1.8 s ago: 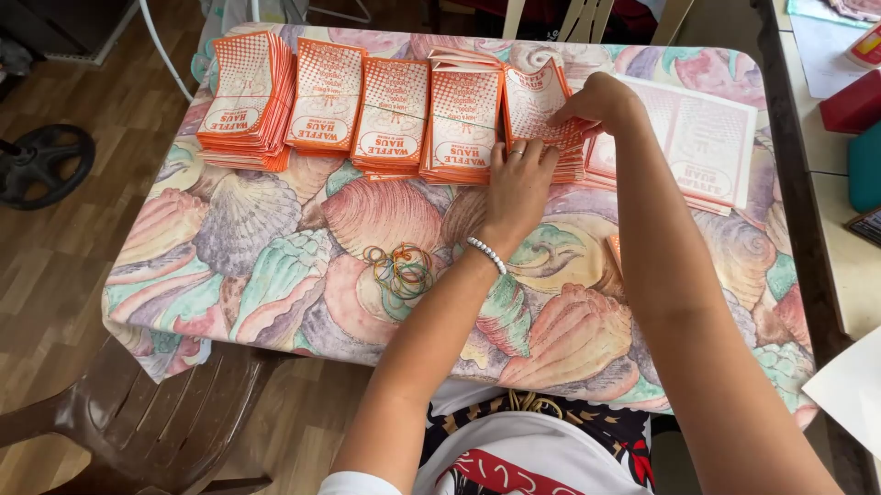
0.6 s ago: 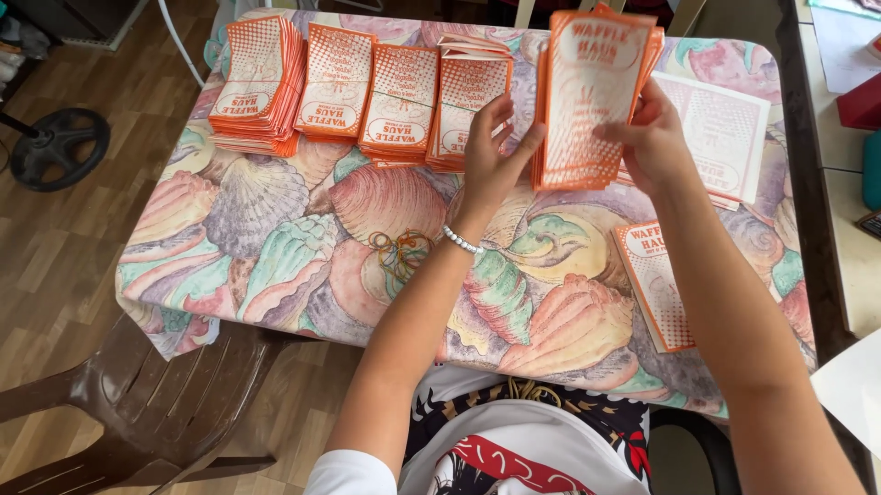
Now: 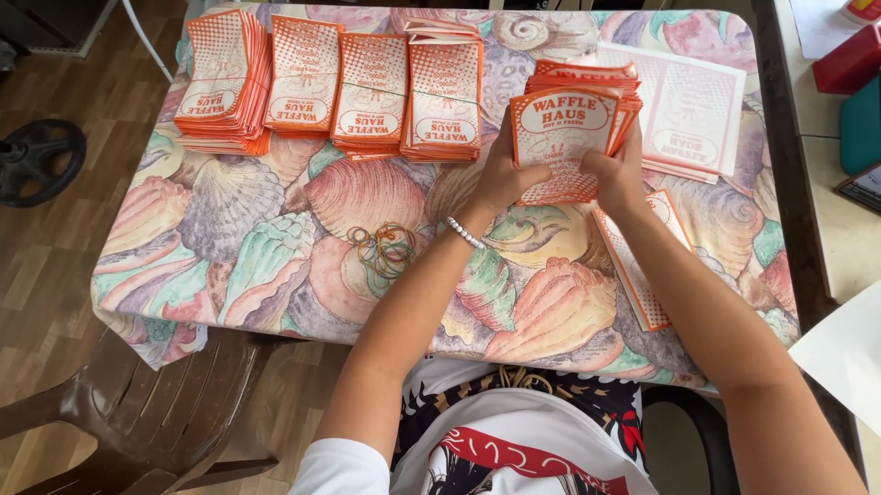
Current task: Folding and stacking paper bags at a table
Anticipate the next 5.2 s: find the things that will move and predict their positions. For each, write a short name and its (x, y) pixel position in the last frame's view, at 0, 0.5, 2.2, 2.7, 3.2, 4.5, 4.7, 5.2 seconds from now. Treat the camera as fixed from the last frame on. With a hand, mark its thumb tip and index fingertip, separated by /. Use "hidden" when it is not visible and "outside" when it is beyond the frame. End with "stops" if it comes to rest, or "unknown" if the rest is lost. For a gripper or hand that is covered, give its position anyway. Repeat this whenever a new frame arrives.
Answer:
thick stack of folded orange paper bags: (566, 140) (557, 145) (523, 165) (511, 163) (508, 167) (519, 184) (525, 182) (532, 201)
small batch of folded orange paper bags: (443, 30) (443, 30) (443, 30) (443, 28) (525, 16) (513, 152) hidden hidden
left hand: (542, 173)/(544, 113) (538, 172)/(524, 130) (506, 177)/(501, 157) (497, 176)/(495, 153) (494, 182)/(485, 146) (513, 178)/(508, 166) (513, 203)/(499, 167) (514, 213)/(486, 155)

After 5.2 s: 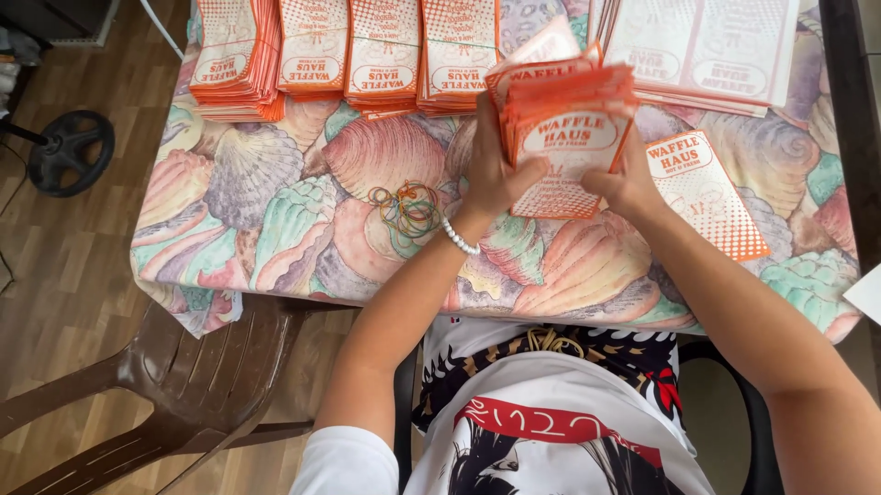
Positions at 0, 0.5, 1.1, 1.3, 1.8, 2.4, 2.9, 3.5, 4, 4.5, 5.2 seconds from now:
thick stack of folded orange paper bags: (562, 144) (568, 144) (568, 137) (565, 139) (561, 129) (575, 143) (579, 143) (578, 167) (601, 161) (605, 145) (587, 150)
thin pile of folded orange paper bags: (702, 197) (702, 197) (702, 197) (695, 206) (605, 135) (581, 161) hidden hidden hidden hidden hidden
left hand: (543, 157)/(511, 96) (537, 152)/(532, 113) (551, 133)/(539, 113) (551, 135)/(535, 107) (543, 133)/(523, 106) (551, 146)/(527, 113) (550, 144)/(536, 123) (534, 192)/(516, 102) (557, 171)/(558, 128) (552, 157)/(553, 122) (528, 111)/(533, 89)
right hand: (580, 177)/(580, 125) (579, 174)/(578, 123) (675, 176)/(745, 127) (686, 204)/(736, 158) (579, 174)/(602, 165) (592, 192)/(627, 108) (581, 175)/(576, 141) (620, 166)/(618, 143) (628, 189)/(624, 60) (651, 171)/(688, 59) (635, 180)/(656, 113)

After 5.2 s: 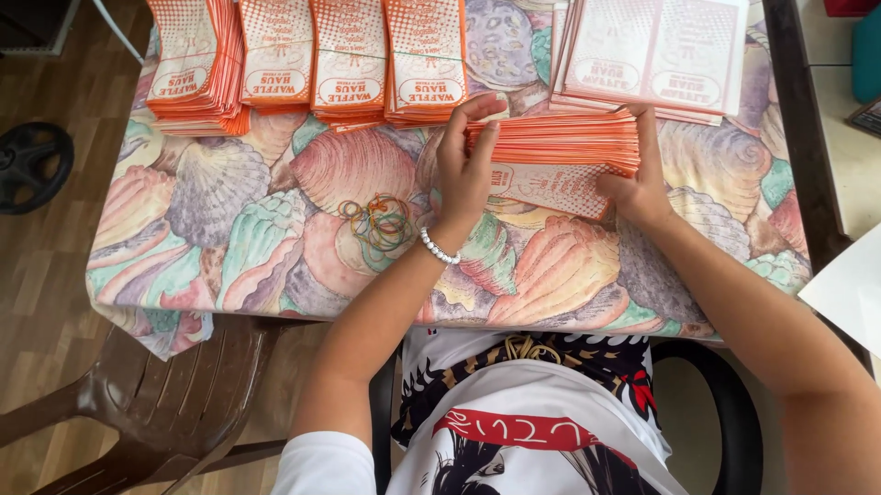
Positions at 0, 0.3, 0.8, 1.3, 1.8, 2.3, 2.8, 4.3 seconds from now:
thick stack of folded orange paper bags: (555, 158) (553, 159) (551, 156) (563, 158) (557, 162) (548, 163) (548, 164) (535, 165)
left hand: (493, 121)/(498, 99) (492, 123)/(499, 116) (538, 164)/(519, 85) (545, 177)/(537, 123) (534, 174)/(532, 131) (545, 185)/(521, 136) (535, 171)/(525, 132) (497, 324)/(490, 287)
right hand: (603, 186)/(620, 120) (606, 185)/(616, 107) (590, 182)/(605, 122) (592, 187)/(602, 128) (592, 173)/(567, 93) (599, 161)/(591, 144) (602, 160)/(594, 145) (599, 148)/(600, 139)

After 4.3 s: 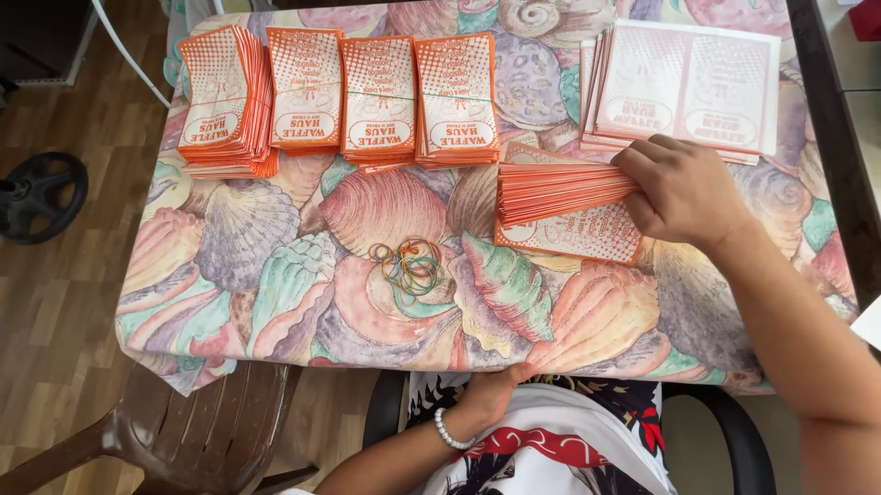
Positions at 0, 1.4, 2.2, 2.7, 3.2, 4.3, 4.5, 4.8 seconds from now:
thick stack of folded orange paper bags: (571, 209) (572, 211) (579, 213) (589, 213) (593, 215) (615, 186) (648, 179) (683, 174)
rubber band: hidden hidden hidden (382, 251) (363, 194) (467, 120) (466, 150) (489, 174)
left hand: (531, 367)/(520, 325) (538, 208)/(551, 161) (437, 197)/(433, 178) (365, 242)/(376, 241) (378, 201)/(381, 187) (467, 140)/(458, 73) (468, 159)/(449, 146) (496, 203)/(531, 142)
right hand: (640, 195)/(640, 184) (605, 218)/(623, 184) (641, 192)/(656, 196) (649, 199)/(666, 190) (660, 202)/(673, 198) (688, 196)/(697, 194) (695, 180)/(699, 191) (708, 193)/(658, 144)

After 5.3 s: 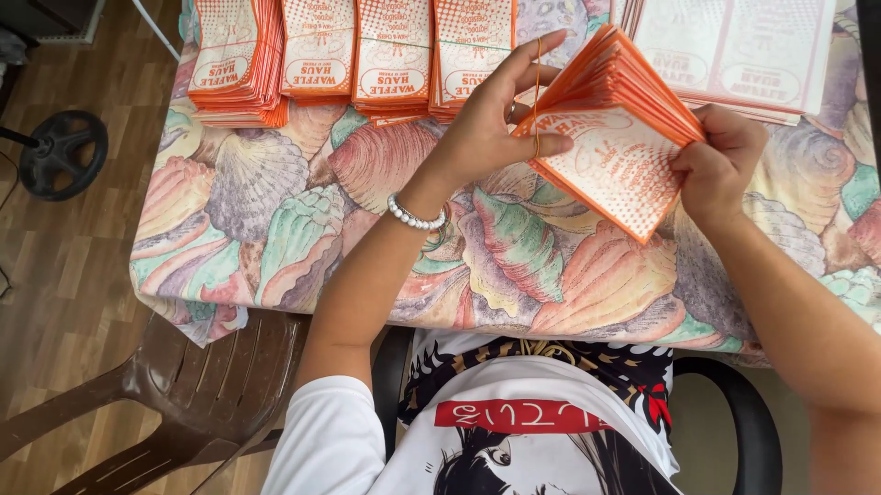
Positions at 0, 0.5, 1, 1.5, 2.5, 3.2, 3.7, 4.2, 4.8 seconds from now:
thick stack of folded orange paper bags: (613, 140) (589, 147) (578, 177) (572, 183) (565, 183) (569, 185) (572, 189) (559, 173) (589, 163)
rubber band: (535, 103) (546, 107) (556, 111) (583, 125) (638, 154) (620, 207) (649, 135) (561, 185) (596, 175)
left hand: (572, 142)/(566, 41) (550, 108)/outside (561, 192)/(587, 60) (535, 183)/(568, 115) (524, 169)/(572, 127) (518, 171)/(586, 125) (519, 166)/(589, 150) (545, 175)/(541, 138) (554, 182)/(545, 175)
right hand: (681, 164)/(692, 156) (627, 185)/(647, 69) (606, 165)/(611, 129) (603, 185)/(627, 118) (656, 145)/(727, 172) (651, 208)/(735, 184) (642, 166)/(658, 115) (590, 173)/(589, 141) (627, 199)/(704, 37)

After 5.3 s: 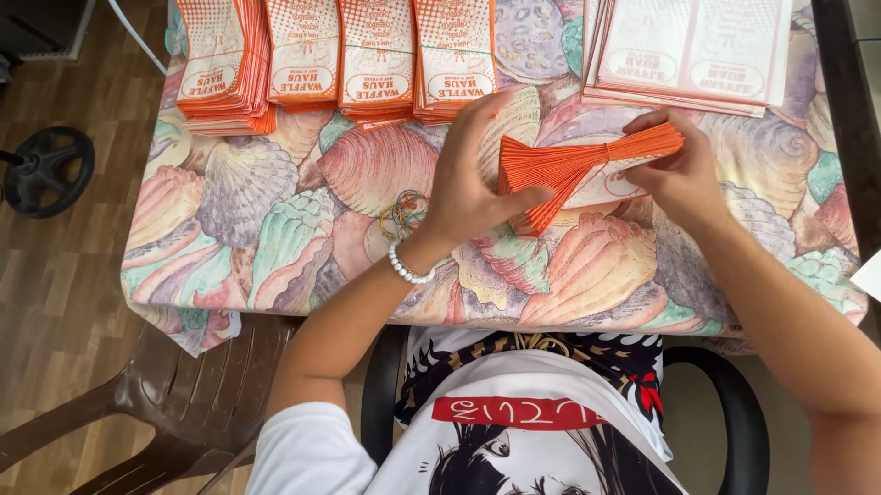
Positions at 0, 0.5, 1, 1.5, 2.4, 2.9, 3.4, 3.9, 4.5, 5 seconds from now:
thick stack of folded orange paper bags: (585, 176) (593, 159) (594, 157) (575, 160) (573, 158) (569, 155) (235, 211) (227, 210) stops
rubber band: (606, 158) (607, 143) (608, 142) (597, 128) (540, 174) (531, 164) (220, 217) stops
stack of unfolded white printed sheets: (691, 39) (691, 39) (691, 39) (691, 39) (691, 39) (691, 39) (691, 39) (691, 39) (680, 50) (669, 47)
left hand: (553, 205)/(516, 100) (498, 130)/(514, 115) (543, 190)/(515, 133) (531, 186)/(516, 159) (531, 181)/(511, 158) (501, 169)/(487, 152) (176, 213)/(188, 185) (163, 197)/(95, 175) (638, 113)/(593, 24) (611, 112)/(602, 26)
right hand: (623, 173)/(628, 138) (617, 181)/(631, 142) (622, 164)/(639, 133) (599, 130)/(610, 167) (554, 164)/(546, 168) (637, 75)/(631, 81) (672, 95)/(687, 44) (713, 31)/(765, 17) (732, 34)/(772, 40) (734, 31)/(781, 9)

